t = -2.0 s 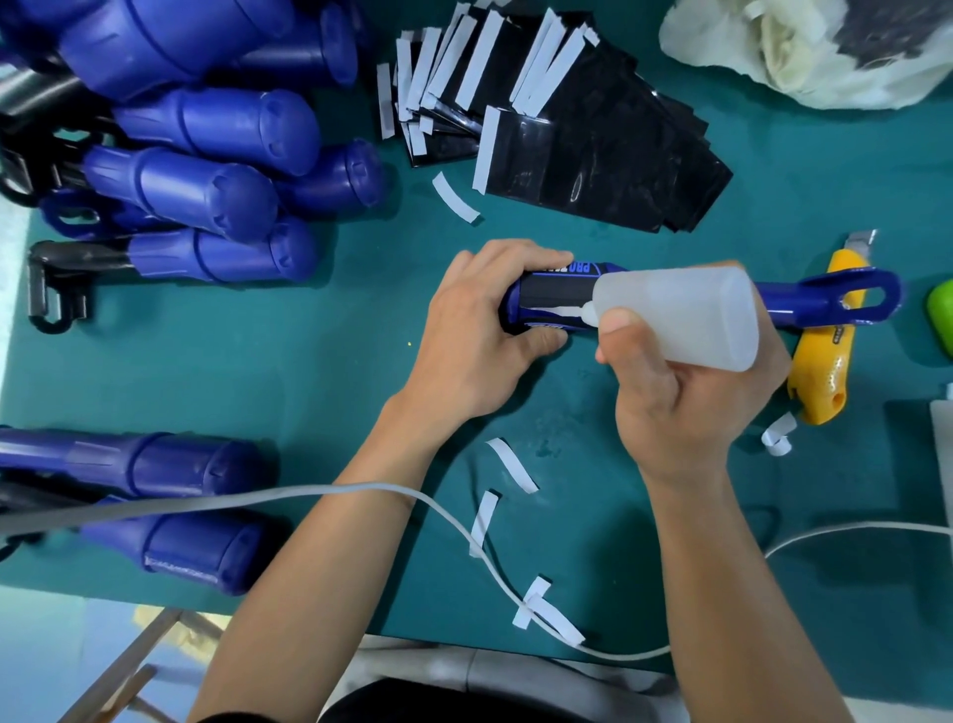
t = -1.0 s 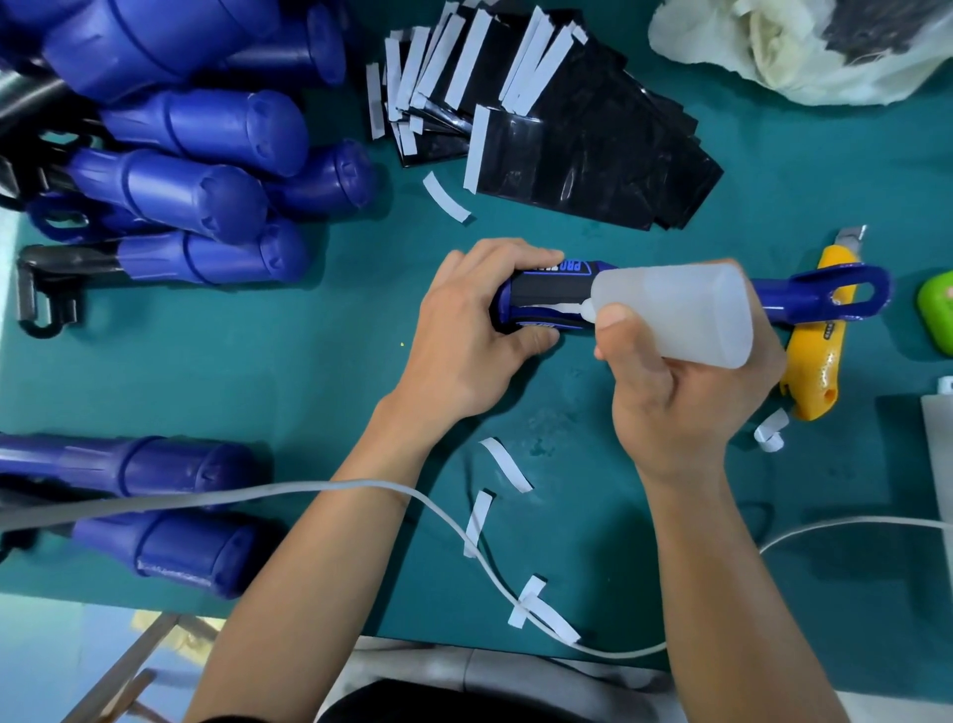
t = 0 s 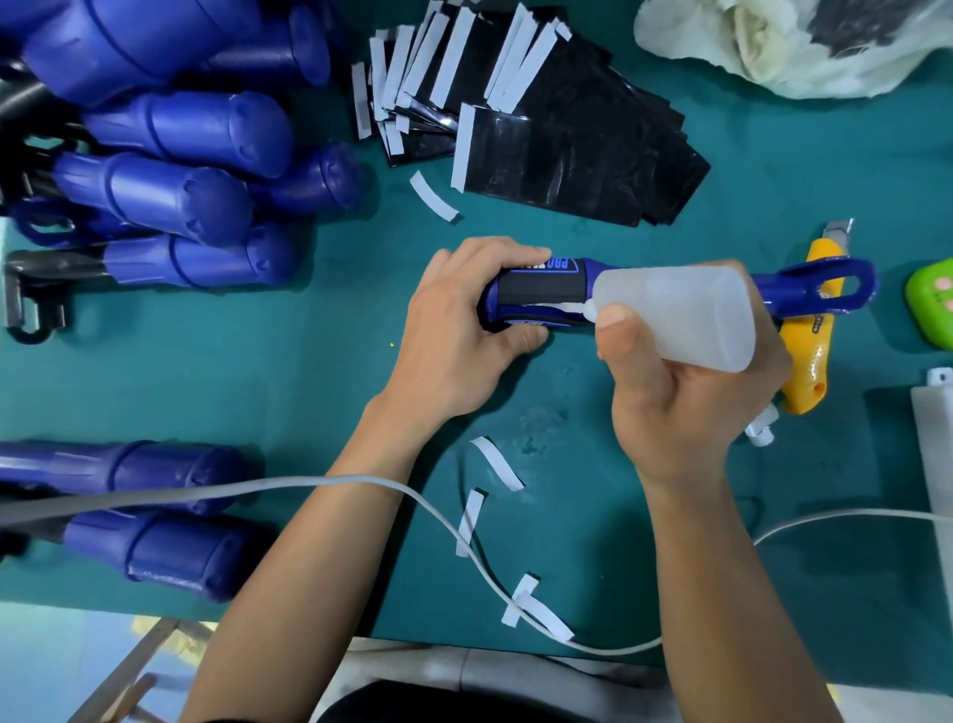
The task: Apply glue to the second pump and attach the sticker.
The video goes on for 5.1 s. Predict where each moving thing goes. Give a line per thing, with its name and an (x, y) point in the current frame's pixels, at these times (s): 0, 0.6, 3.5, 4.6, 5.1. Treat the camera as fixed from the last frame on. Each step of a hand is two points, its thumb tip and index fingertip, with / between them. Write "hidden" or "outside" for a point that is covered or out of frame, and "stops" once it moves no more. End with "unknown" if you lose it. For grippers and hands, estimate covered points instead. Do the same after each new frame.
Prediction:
translucent white glue bottle: (670, 315) (684, 315) hidden (794, 138) (794, 138)
right hand: (622, 297)/(647, 298) (638, 293)/(666, 310) unknown

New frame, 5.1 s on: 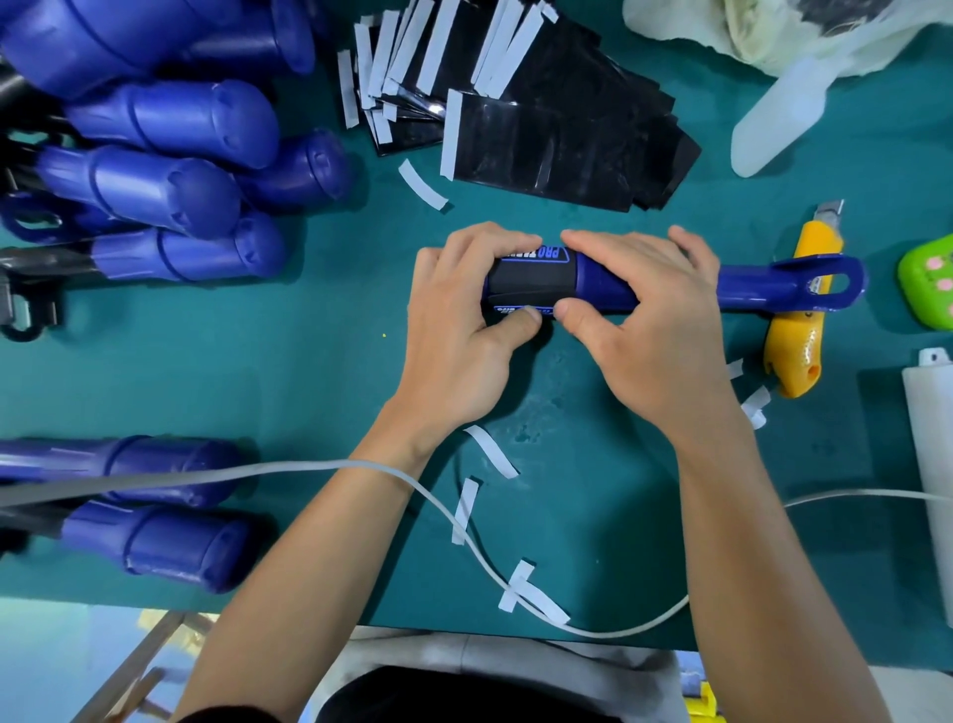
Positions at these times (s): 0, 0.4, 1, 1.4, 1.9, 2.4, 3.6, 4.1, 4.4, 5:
left hand: (527, 315)/(536, 246) (522, 297)/(532, 247) (521, 296)/(535, 245) (533, 292)/(537, 247) (526, 286)/(536, 246) (522, 289)/(535, 249) (513, 307)/(532, 242) (488, 282)/(527, 244) (508, 272)/(533, 242) (491, 256)/(517, 231)
right hand: (562, 304)/(573, 244) (561, 306)/(573, 244) (574, 287)/(571, 243) (567, 283)/(573, 246) (581, 275)/(571, 249) (593, 287)/(569, 246) (570, 292)/(569, 246) (572, 290)/(571, 245) (578, 279)/(570, 246) (551, 276)/(568, 248)

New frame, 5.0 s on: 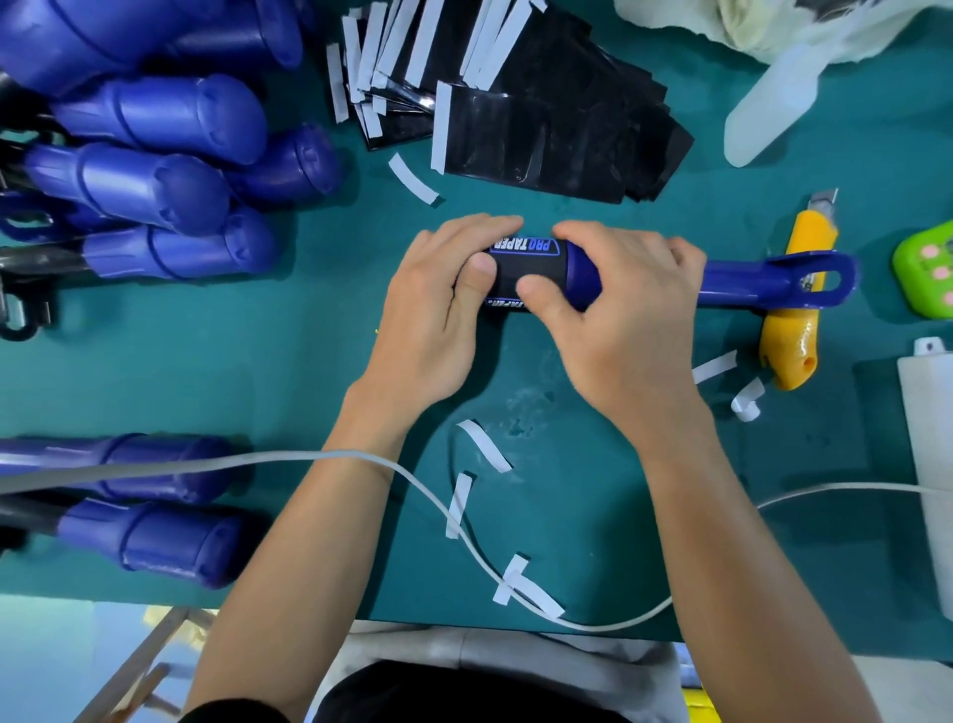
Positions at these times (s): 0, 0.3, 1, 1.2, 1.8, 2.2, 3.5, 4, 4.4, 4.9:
all-blue pump with logo sticker: (655, 279) (656, 279) (534, 341) (515, 352) (541, 358) (581, 337) outside outside stops
left hand: (481, 249)/(507, 224) (480, 251)/(502, 220) (424, 217)/(481, 207) (480, 255)/(491, 227) (417, 187)/(458, 196) (419, 219)/(433, 190) outside outside outside outside
right hand: (541, 268)/(559, 240) (594, 285)/(586, 226) (509, 336)/(520, 315) (480, 347)/(511, 311) (507, 371)/(522, 325) (563, 355)/(569, 307) outside outside unknown

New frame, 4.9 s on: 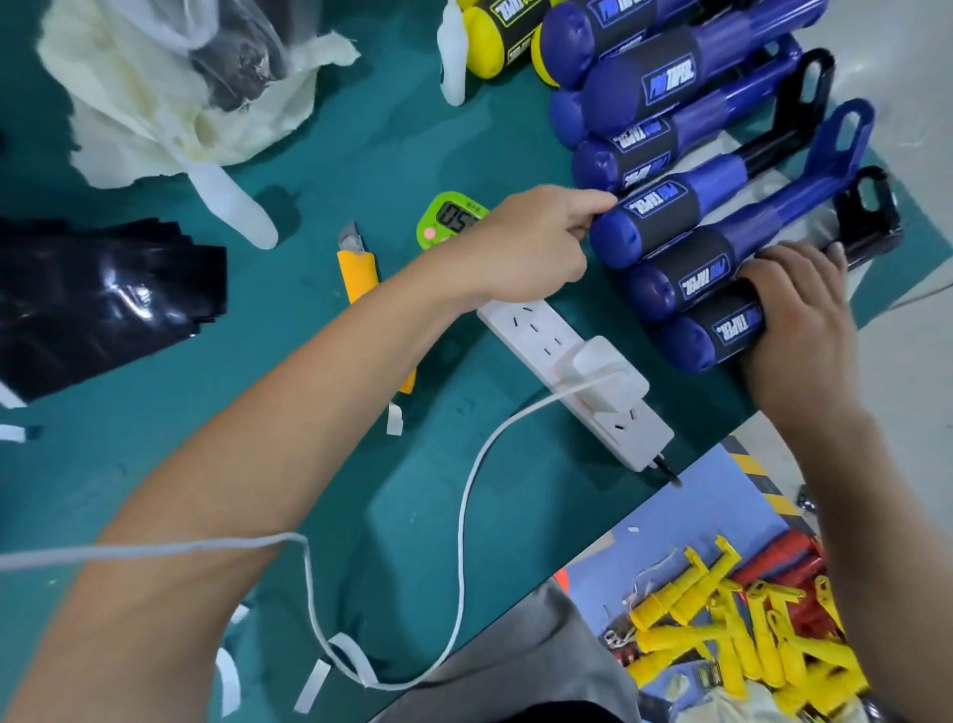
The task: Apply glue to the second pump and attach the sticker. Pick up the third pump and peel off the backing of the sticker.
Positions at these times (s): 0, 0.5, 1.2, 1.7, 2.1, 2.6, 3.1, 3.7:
left hand: (561, 274)/(607, 224) (549, 209)/(587, 143) (597, 134)/(618, 5) (500, 74)/(520, 42) (207, 228)/(211, 138) outside outside outside
right hand: (761, 303)/(751, 276) (850, 261)/(801, 178) (605, 217)/(617, 151) (637, 167)/(634, 137) unknown

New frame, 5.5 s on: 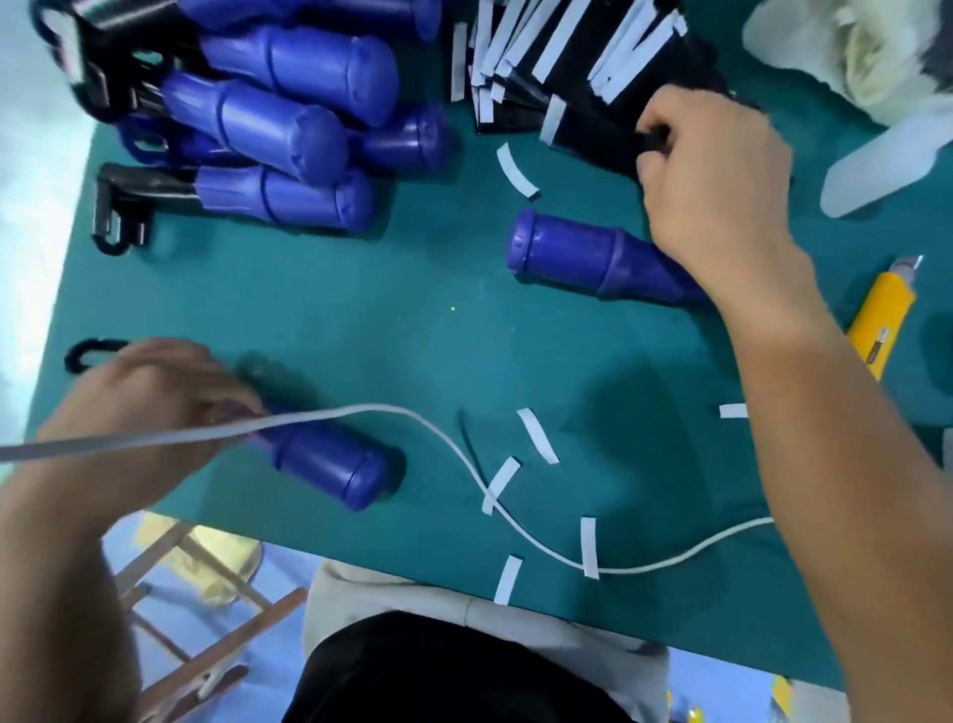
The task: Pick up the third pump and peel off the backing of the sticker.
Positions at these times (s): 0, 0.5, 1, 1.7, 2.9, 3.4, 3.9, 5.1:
plain all-blue pump: (652, 270) (652, 270) (652, 270) (652, 270) (652, 270) (652, 270) (652, 270) (668, 296)
plain blue pump with black foot: hidden (293, 309) (286, 281) stops
black sticker with white backing strip: (633, 146) (709, 266) (682, 308) (652, 385) (637, 398) (632, 389) (635, 363) (631, 439)
yellow utility knife: (876, 331) (876, 331) (876, 331) (876, 331) (876, 331) (876, 331) (876, 331) (903, 297)
right hand: (668, 152)/(648, 135) (703, 263)/(698, 219) (674, 331)/(673, 267) (643, 315)/(640, 324) (646, 314)/(622, 338) (656, 320)/(639, 339) (666, 321)/(692, 361) (895, 308)/(918, 287)

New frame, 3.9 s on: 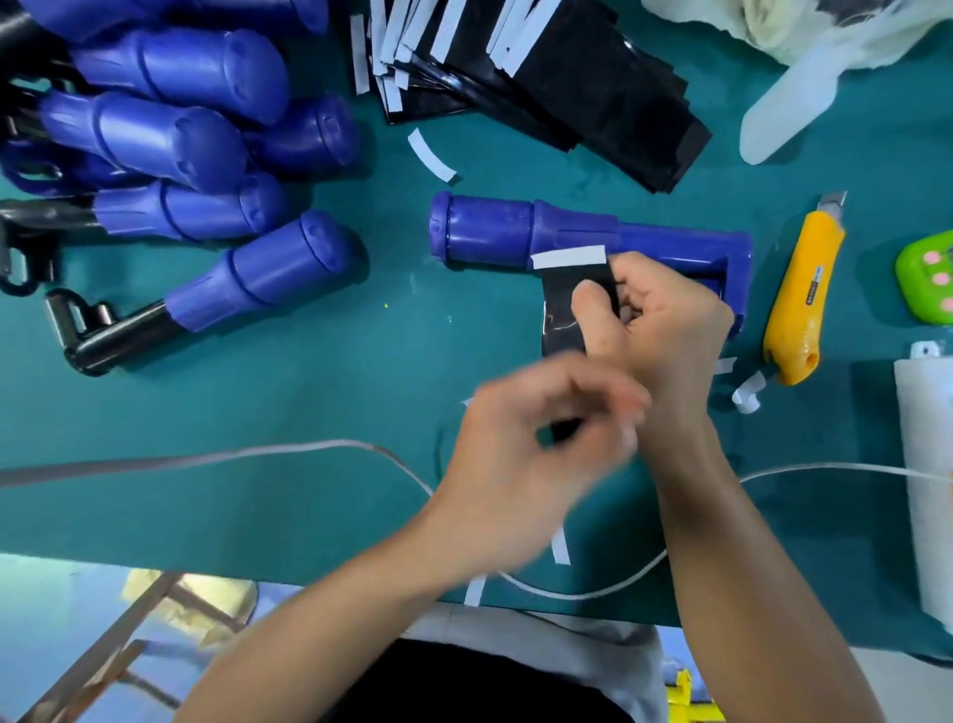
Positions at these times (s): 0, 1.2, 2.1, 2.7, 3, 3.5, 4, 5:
plain all-blue pump: (596, 239) (607, 268) (502, 245) (539, 323) (539, 321) (542, 341) (538, 347) (530, 350)
black sticker with white backing strip: (569, 335) (579, 416) stops
yellow utility knife: (801, 292) (827, 233) (662, 265) (696, 245) (716, 246) (701, 257) (713, 259) (700, 265)
left hand: (597, 387)/(616, 370) (483, 290)/(468, 217) (486, 217)/(533, 230) (573, 296)/(575, 297) (574, 298)/(577, 290) (569, 303)/(590, 306) (570, 310)/(586, 315) (556, 307)/(569, 340)
right hand: (598, 290)/(628, 327) (822, 247)/(842, 223) (600, 268)/(594, 294) (654, 234)/(667, 234) (672, 241)/(687, 248) (658, 254)/(682, 278) (659, 257)/(680, 272) (653, 255)/(674, 264)

